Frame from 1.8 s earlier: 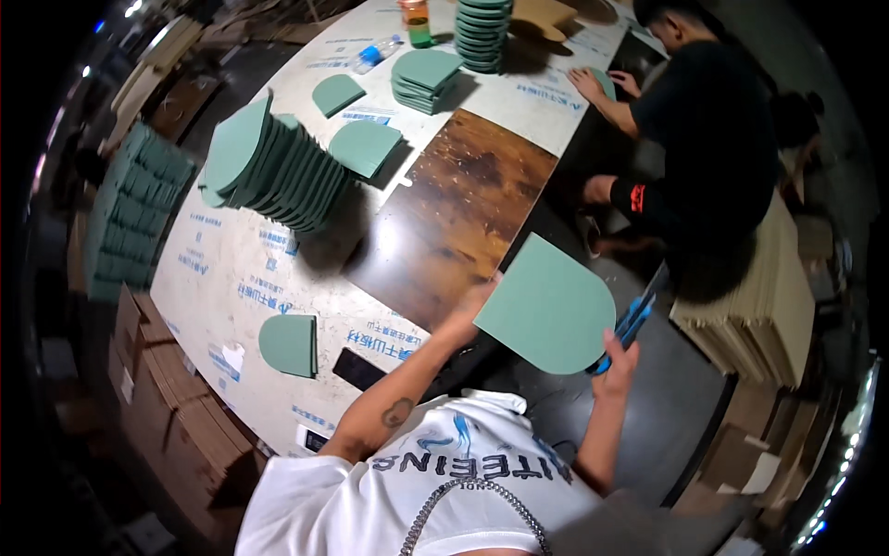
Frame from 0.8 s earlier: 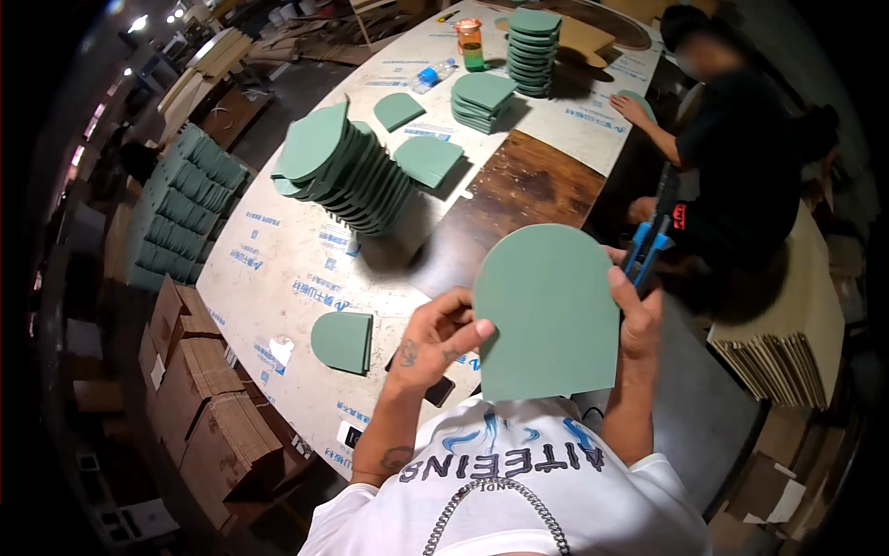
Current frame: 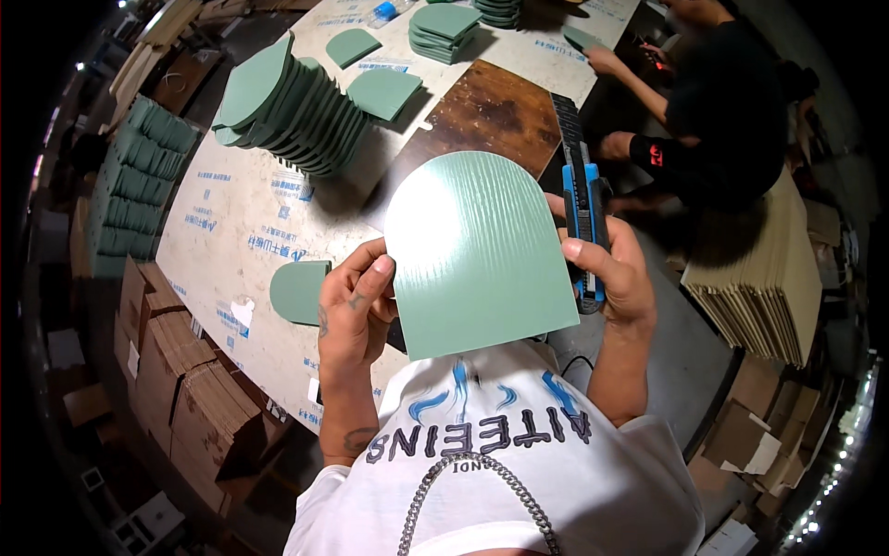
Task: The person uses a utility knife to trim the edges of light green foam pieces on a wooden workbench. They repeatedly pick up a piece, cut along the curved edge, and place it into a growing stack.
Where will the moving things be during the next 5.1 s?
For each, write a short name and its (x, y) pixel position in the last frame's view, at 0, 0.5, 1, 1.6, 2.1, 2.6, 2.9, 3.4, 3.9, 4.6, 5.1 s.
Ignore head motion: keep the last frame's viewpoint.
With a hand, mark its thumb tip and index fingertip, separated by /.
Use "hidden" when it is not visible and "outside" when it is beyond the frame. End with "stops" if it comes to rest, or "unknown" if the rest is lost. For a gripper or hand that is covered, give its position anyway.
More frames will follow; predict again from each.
blue and black utility knife: (582, 206) (581, 219) (517, 141) (474, 73) (559, 239) (588, 266) (577, 260) (543, 254) (540, 254) (538, 268) (555, 262)
light green arched piece: (479, 256) (468, 223) (431, 162) (387, 85) stops
light green arched piece: (256, 81) (256, 81) (256, 81) (256, 81) (252, 83) (422, 158) (482, 224) stops
left hand: (380, 252)/(402, 237) (431, 293)/(405, 218) (410, 231)/(401, 206) (324, 203)/(332, 198) (269, 104)/(254, 81) (377, 170)/(369, 163) (445, 216)/(439, 207) (476, 224)/(458, 202) stops
right hand: (566, 245)/(550, 239) (566, 255)/(543, 216) (494, 143)/(495, 150) (456, 80)/(464, 88) (544, 240)/(543, 245) (572, 265)/(568, 267) (565, 258)/(561, 259) (545, 260)/(547, 251) (543, 260)/(549, 266) (540, 278)/(549, 274) (534, 264)/(538, 260)

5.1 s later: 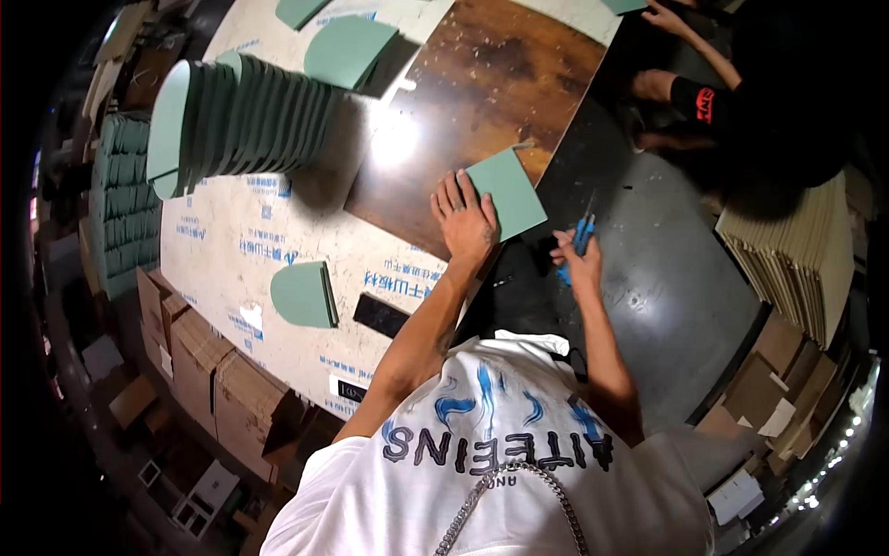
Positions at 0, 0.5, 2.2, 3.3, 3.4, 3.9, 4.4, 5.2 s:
blue and black utility knife: (582, 236) (582, 198) (566, 234) (638, 237) (610, 207) (579, 202) (579, 216) (557, 199)
light green arched piece: (500, 197) (502, 207) (509, 178) (484, 210) (490, 184) (481, 137) (494, 144) (494, 140)
left hand: (484, 196)/(459, 172) (474, 191)/(476, 185) (523, 178)/(496, 147) (426, 251)/(433, 216) (439, 217)/(448, 189) (487, 150)/(463, 118) (549, 184)/(487, 137) (492, 125)/(461, 103)
right hand: (558, 239)/(563, 232) (562, 196)/(565, 197) (565, 240)/(573, 237) (572, 239)/(580, 208) (560, 210)/(565, 187) (567, 201)/(567, 211) (572, 218)/(566, 228) (562, 219)/(568, 191)

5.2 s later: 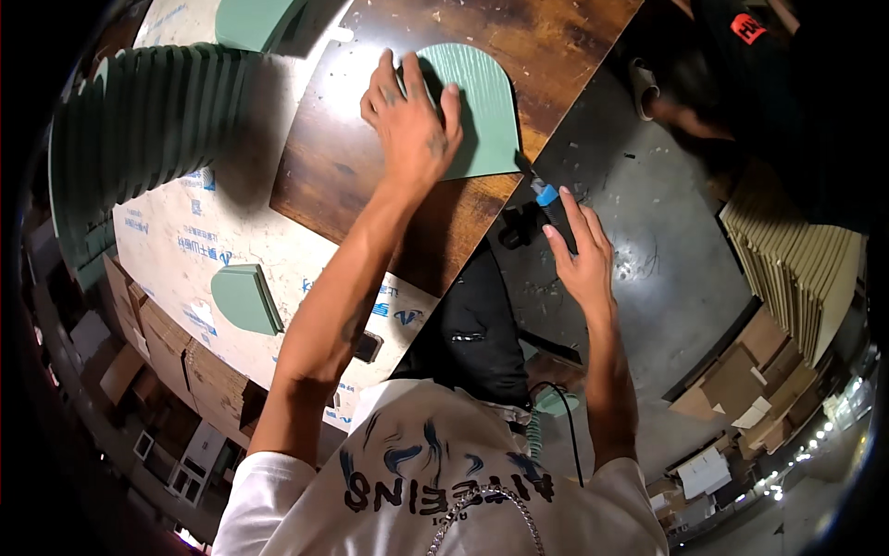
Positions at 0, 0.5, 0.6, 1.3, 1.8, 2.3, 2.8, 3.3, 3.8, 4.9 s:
blue and black utility knife: (549, 199) (549, 203) (550, 205) (554, 197) (542, 175) (538, 137) (534, 122) (544, 122) (531, 82) (538, 87)
left hand: (461, 92)/(419, 59) (450, 81)/(418, 48) (451, 81)/(418, 48) (453, 82)/(418, 50) (447, 85)/(419, 50) (446, 85)/(417, 51) (442, 73)/(416, 39) (426, 81)/(402, 71) (435, 76)/(420, 60) (449, 79)/(430, 57)
right hand: (552, 227)/(565, 190) (557, 233)/(564, 204) (557, 234)/(563, 205) (565, 224)/(565, 193) (556, 203)/(554, 170) (555, 163)/(550, 132) (548, 151)/(545, 119) (554, 151)/(554, 120) (548, 108)/(547, 79) (553, 115)/(550, 87)

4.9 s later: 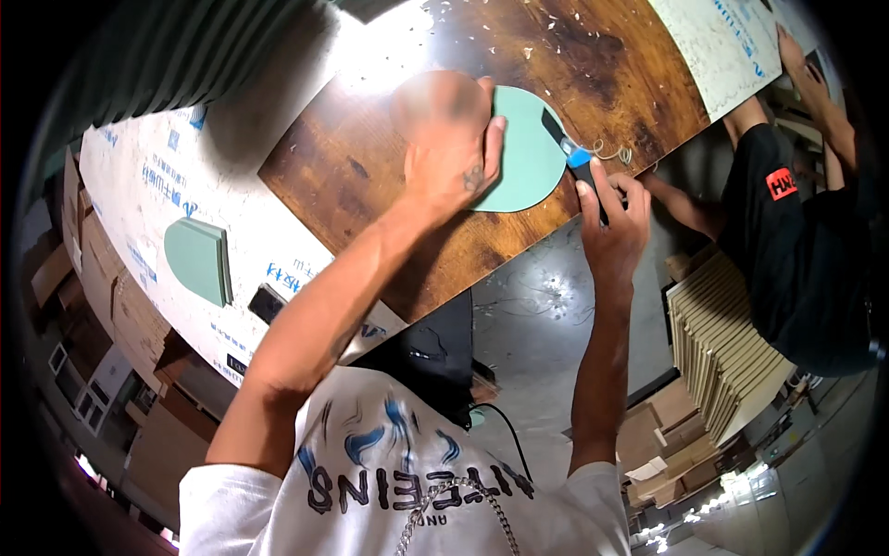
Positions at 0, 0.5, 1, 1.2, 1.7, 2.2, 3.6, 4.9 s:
blue and black utility knife: (579, 160) (556, 211) (570, 166) (547, 213) (561, 196) (561, 64) (580, 327) (558, 219)
light green arched piece: (503, 149) (482, 150) (482, 146) (476, 160) (486, 158) (495, 168) (521, 232) (480, 143)
left hand: (503, 118)/(493, 83) (477, 110)/(434, 84) (479, 111)/(442, 84) (492, 109)/(474, 77) (472, 116)/(456, 91) (484, 124)/(469, 96) (498, 211)/(508, 171) (472, 128)/(452, 84)
right hand: (580, 191)/(591, 166) (555, 238)/(568, 216) (574, 194)/(581, 168) (553, 234)/(565, 213) (565, 217)/(573, 195) (573, 95)/(581, 71) (562, 322)/(566, 325) (560, 244)/(575, 222)

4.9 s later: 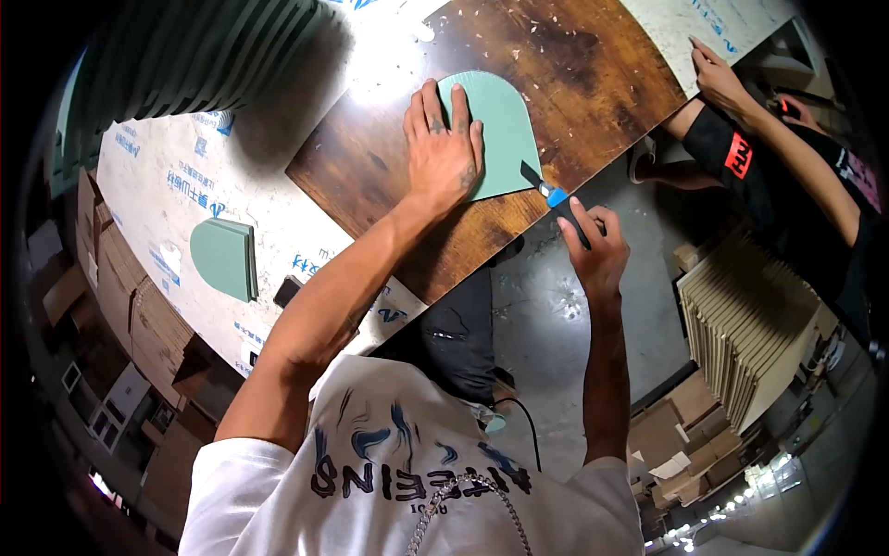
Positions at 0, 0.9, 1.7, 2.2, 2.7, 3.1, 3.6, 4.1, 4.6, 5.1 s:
blue and black utility knife: (558, 200) (546, 165) (542, 128) (554, 163) (556, 139) (553, 160) (554, 160) (538, 101) (501, 37) (573, 242)
light green arched piece: (483, 136) (465, 130) (463, 128) (469, 118) (471, 121) (470, 134) (461, 126) (458, 124) (472, 129) (508, 202)
left hand: (475, 123)/(455, 87) (471, 94)/(459, 50) (473, 117)/(424, 84) (464, 87)/(455, 57) (459, 105)/(449, 74) (485, 103)/(485, 66) (448, 101)/(418, 81) (459, 108)/(437, 91) (468, 115)/(453, 85) (514, 195)/(482, 150)
right hand: (563, 224)/(573, 201) (553, 187)/(563, 162) (547, 152)/(557, 129) (559, 184)/(570, 161) (564, 160)/(573, 136) (563, 179)/(569, 152) (561, 181)/(569, 156) (553, 115)/(549, 90) (513, 58)/(515, 26) (546, 226)/(552, 235)

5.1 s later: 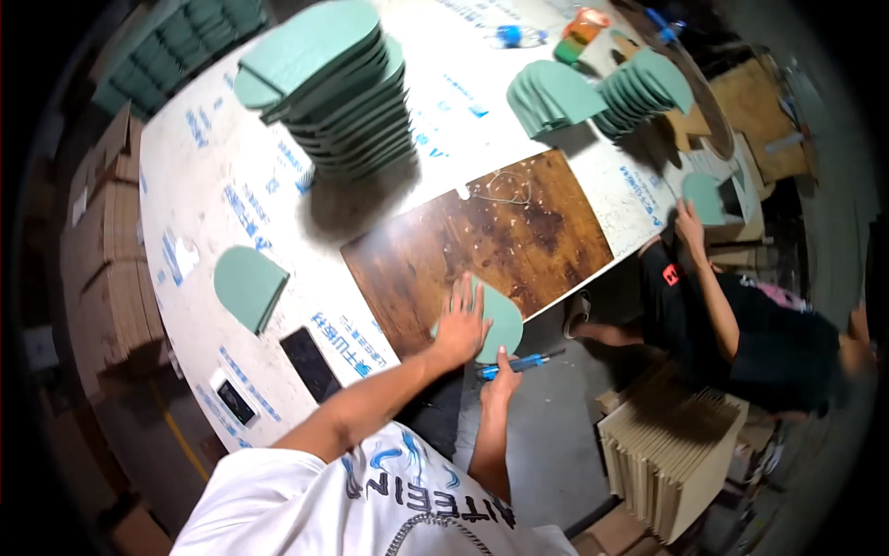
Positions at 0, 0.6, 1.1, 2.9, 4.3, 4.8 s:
blue and black utility knife: (522, 363) (593, 381) (603, 463) (490, 325) (512, 349) (507, 356)
light green arched piece: (488, 322) (492, 340) (495, 340) (461, 139) stops
light green arched piece: (308, 44) (308, 44) (308, 44) outside (478, 307) (475, 318)
left hand: (490, 320)/(477, 284) (461, 323)/(478, 322) (389, 431)/(416, 389) outside (469, 304)/(467, 272) (467, 309)/(472, 280)
right hand: (504, 348)/(507, 356) (555, 379)/(553, 365) (555, 449)/(560, 427) (471, 318)/(465, 318) (495, 343)/(498, 339) (488, 349)/(493, 346)

